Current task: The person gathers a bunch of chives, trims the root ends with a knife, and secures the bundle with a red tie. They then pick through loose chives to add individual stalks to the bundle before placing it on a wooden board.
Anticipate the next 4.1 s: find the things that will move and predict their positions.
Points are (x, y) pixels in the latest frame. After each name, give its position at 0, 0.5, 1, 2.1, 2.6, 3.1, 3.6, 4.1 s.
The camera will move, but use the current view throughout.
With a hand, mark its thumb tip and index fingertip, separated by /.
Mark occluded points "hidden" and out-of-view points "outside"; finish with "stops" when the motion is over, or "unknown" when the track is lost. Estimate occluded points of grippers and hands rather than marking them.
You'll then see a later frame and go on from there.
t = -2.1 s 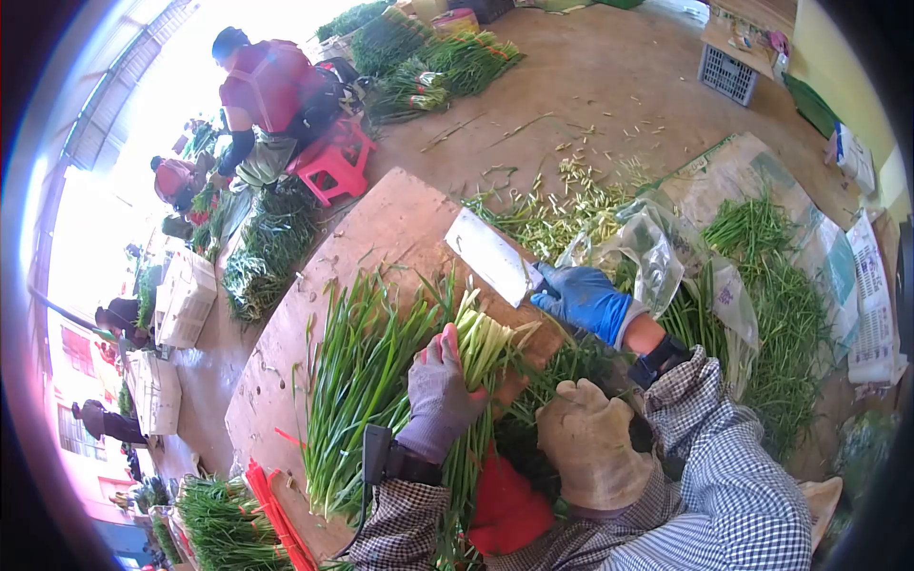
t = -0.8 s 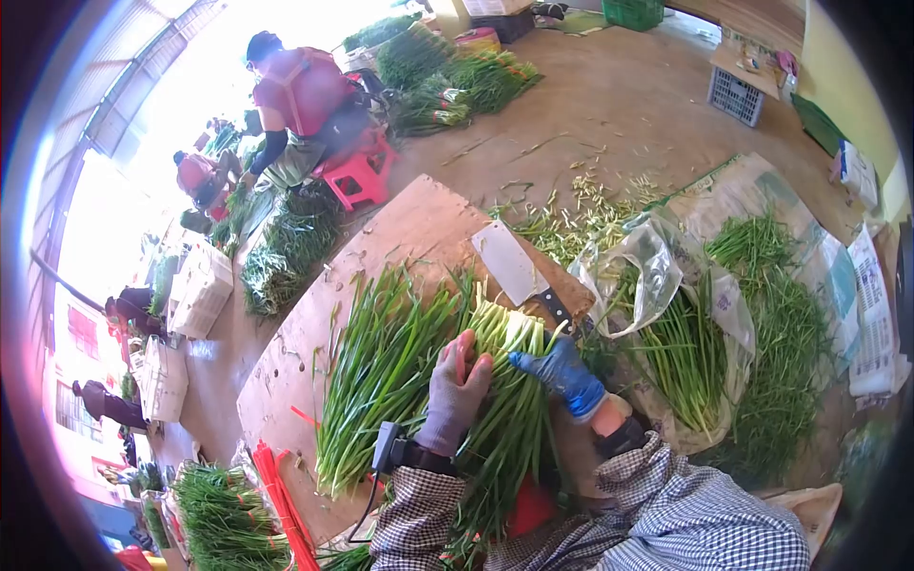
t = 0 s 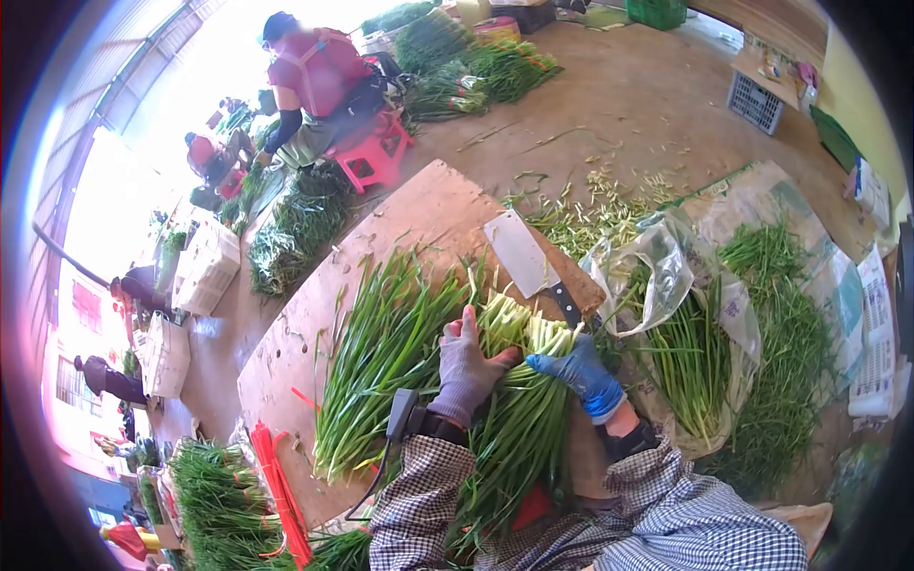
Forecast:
bunch of trimmed chives: (528, 414) (531, 418) (687, 379) (842, 450) (847, 457) (862, 455) (843, 450) (817, 472)
left hand: (510, 356)/(463, 307) (511, 356)/(468, 305) (513, 360)/(472, 311) (551, 419)/(548, 351) (757, 474)/(767, 436) (712, 506)/(728, 458) (695, 484)/(703, 454) (812, 479)/(828, 451)
right hand: (530, 359)/(532, 337) (525, 362)/(526, 340) (798, 291)/(804, 267) unknown

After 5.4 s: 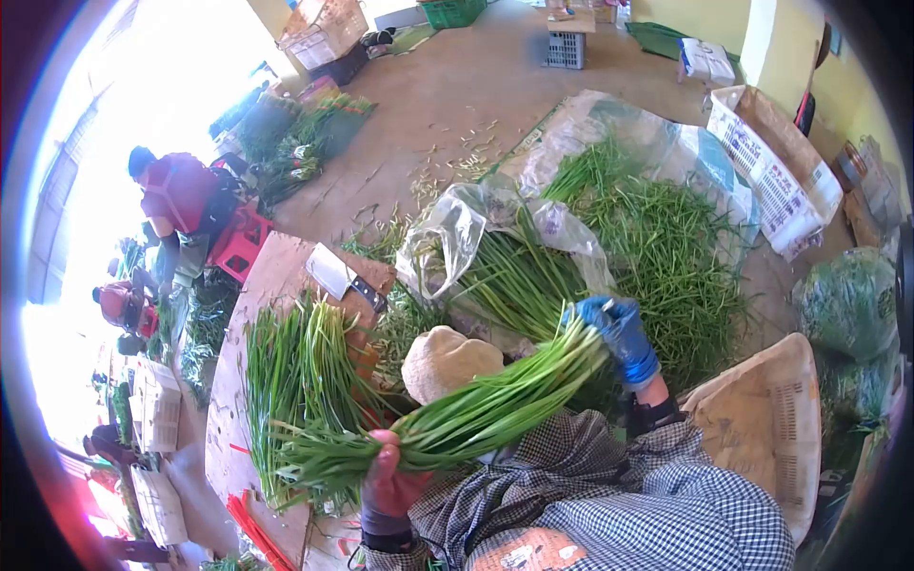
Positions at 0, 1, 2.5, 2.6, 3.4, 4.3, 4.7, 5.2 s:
bunch of trimmed chives: (464, 418) (449, 415) (450, 431) (448, 430) (450, 432) (430, 417) stops
left hand: (392, 449)/(410, 426) (384, 461)/(375, 448) (392, 473)/(379, 457) (392, 477)/(377, 461) (394, 480)/(381, 464) (382, 469)/(368, 449) (380, 466)/(369, 446) (388, 463)/(378, 449)
right hand: (583, 312)/(576, 312) (628, 311)/(621, 310) (583, 315)/(572, 307) (552, 321)/(542, 314) (553, 363)/(552, 351) (714, 270)/(716, 267) (495, 336)/(491, 323) (491, 325)/(490, 326)

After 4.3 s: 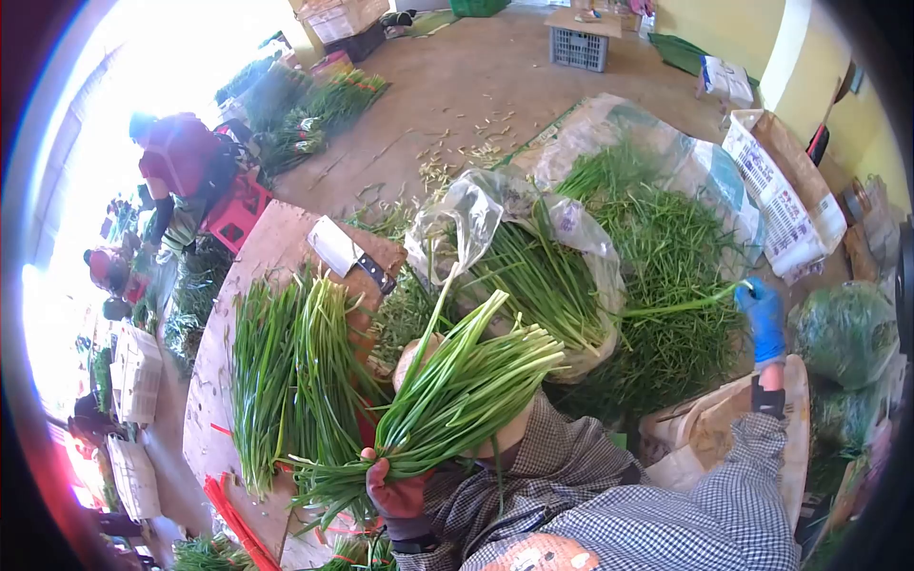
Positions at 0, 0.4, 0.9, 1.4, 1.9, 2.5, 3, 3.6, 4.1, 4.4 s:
bunch of trimmed chives: (436, 411) (436, 409) (440, 405) (442, 408) (446, 409) (447, 405) stops
single chive leaf: hidden hidden hidden (518, 337) (673, 285) hidden hidden hidden hidden hidden
right hand: (732, 285)/(733, 282) (520, 330)/(515, 316) (519, 318)/(515, 318) (542, 335)/(551, 332) (710, 297)/(713, 296) (719, 296)/(719, 295) (569, 351)/(567, 353) (555, 354)/(557, 336) (693, 289)/(696, 293) (645, 319)/(644, 312)

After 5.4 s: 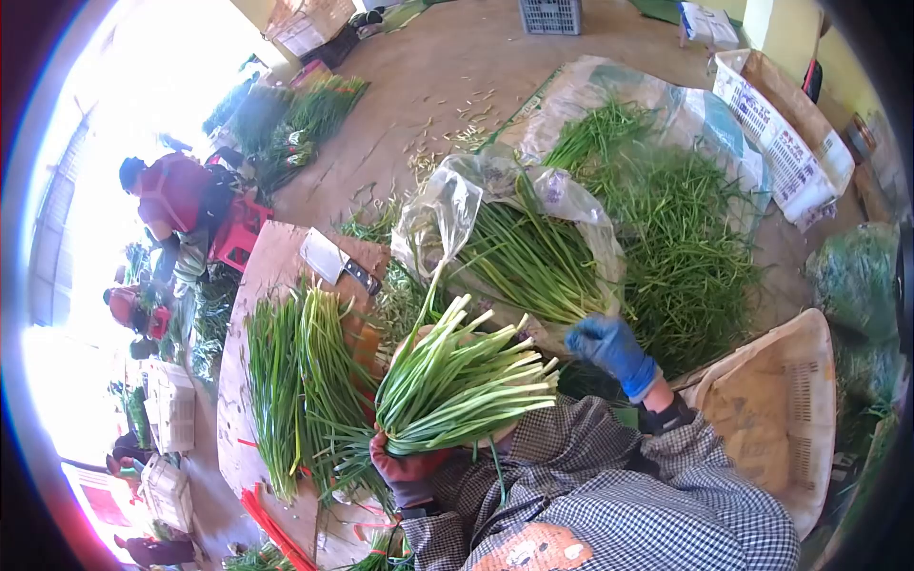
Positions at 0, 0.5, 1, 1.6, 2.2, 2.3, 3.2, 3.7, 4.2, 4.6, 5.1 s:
right hand: (565, 346)/(563, 338) (620, 286)/(619, 285) (490, 343)/(500, 332) (679, 250)/(680, 251) (520, 356)/(510, 345) (569, 326)/(557, 325) (593, 294)/(595, 301) (522, 350)/(529, 343) (675, 285)/(676, 260) (486, 351)/(482, 339) (549, 346)/(547, 348)

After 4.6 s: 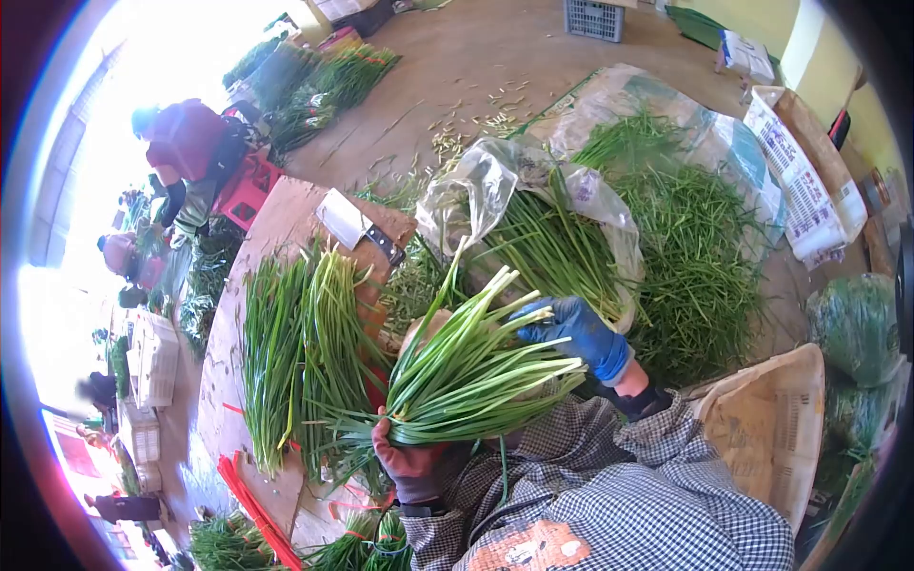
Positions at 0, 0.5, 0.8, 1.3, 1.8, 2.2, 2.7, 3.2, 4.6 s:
bunch of trimmed chives: (453, 381) (465, 383) (470, 383) (470, 382) (431, 362) (435, 357) (435, 356) (440, 353) (453, 423)
left hand: (381, 424)/(381, 402) (389, 418)/(390, 396) (390, 417)/(391, 396) (392, 418)/(392, 399) (368, 418)/(362, 398) (367, 410)/(366, 394) (369, 412)/(369, 396) (385, 414)/(371, 400) (387, 459)/(381, 439)
right hand: (519, 338)/(515, 326) (592, 341)/(587, 342) (658, 302)/(656, 315) (622, 302)/(619, 315) (645, 303)/(650, 312) (589, 338)/(593, 331) (582, 321)/(588, 332) (606, 327)/(604, 335) (657, 313)/(653, 294)

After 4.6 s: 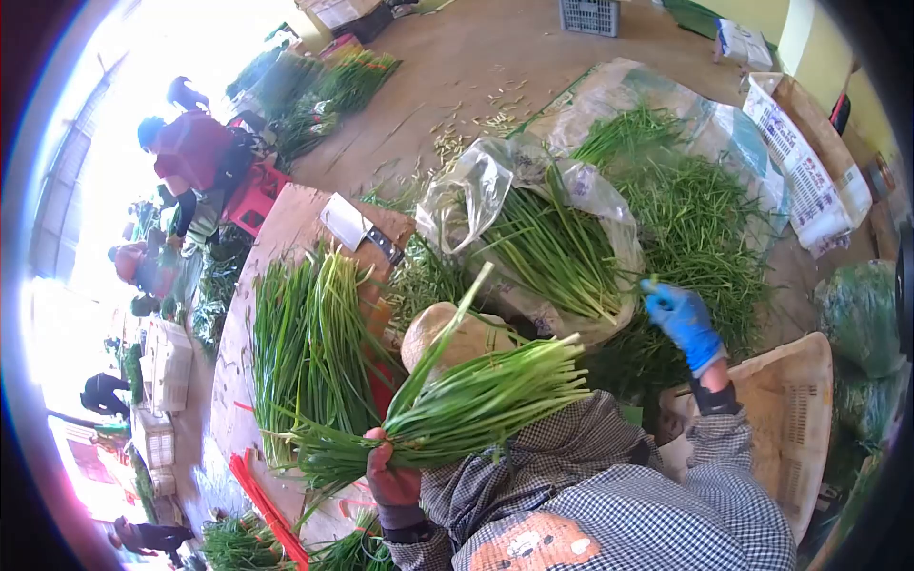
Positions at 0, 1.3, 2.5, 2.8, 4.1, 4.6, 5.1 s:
bunch of trimmed chives: (450, 414) (358, 283) (474, 217) (441, 230) (335, 333) (347, 355) (361, 346)
left hand: (385, 449)/(381, 430) (330, 322)/(331, 265) (439, 315)/(455, 297) (438, 376)/(430, 364) (377, 439)/(418, 367) (367, 384)/(403, 352) (365, 382)/(403, 347)
right hand: (651, 302)/(647, 284) (410, 344)/(399, 306) (413, 222)/(433, 80) (382, 207)/(373, 80) (316, 326)/(327, 310) (423, 391)/(418, 340) (424, 381)/(430, 380)

